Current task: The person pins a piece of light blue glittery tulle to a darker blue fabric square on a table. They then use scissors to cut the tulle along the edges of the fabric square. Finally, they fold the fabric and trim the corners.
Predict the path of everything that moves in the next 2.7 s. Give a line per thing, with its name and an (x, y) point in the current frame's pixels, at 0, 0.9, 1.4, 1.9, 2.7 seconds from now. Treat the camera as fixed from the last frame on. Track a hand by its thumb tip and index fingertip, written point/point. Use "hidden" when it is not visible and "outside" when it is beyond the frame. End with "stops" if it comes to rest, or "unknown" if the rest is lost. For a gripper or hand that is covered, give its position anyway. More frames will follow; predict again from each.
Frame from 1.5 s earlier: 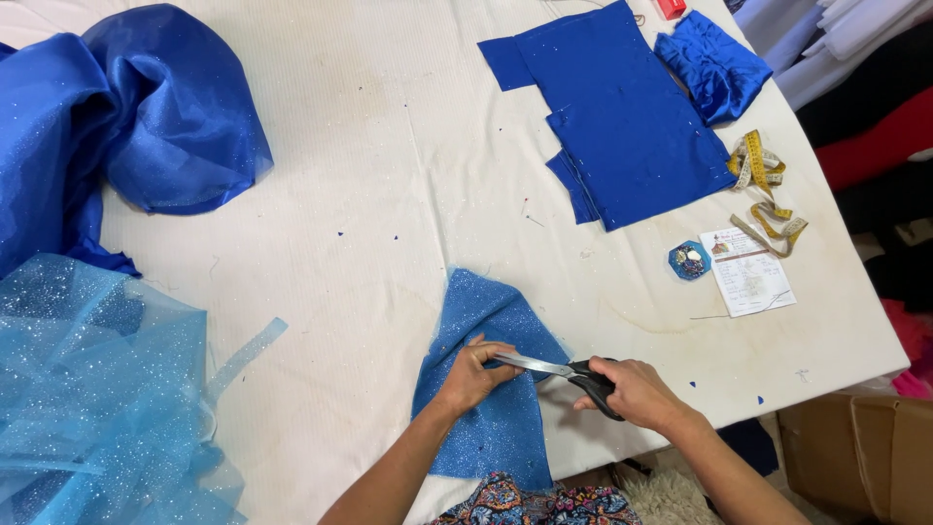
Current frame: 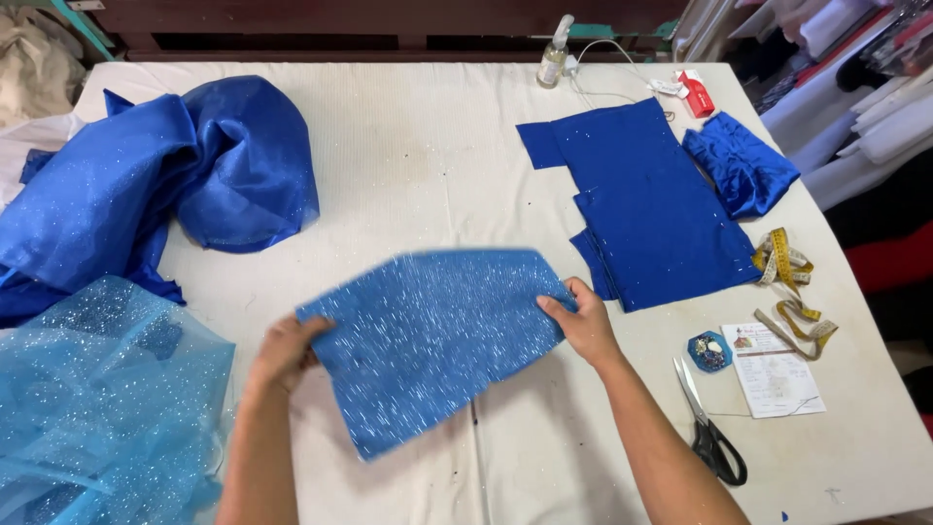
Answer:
light blue glittery tulle-covered fabric square: (430, 338) (410, 330) (412, 323) stops
small blue pin container: (709, 351) (709, 351) (709, 351) (712, 346) (542, 298)
left hand: (330, 322)/(325, 325) (326, 373)/(302, 370) (433, 281)/(408, 286) (538, 303)/(539, 284) (531, 290)/(531, 285)
right hand: (536, 299)/(552, 303) (548, 288)/(539, 284) (564, 332)/(568, 328) (702, 352)/(723, 336) (532, 318)/(549, 275)

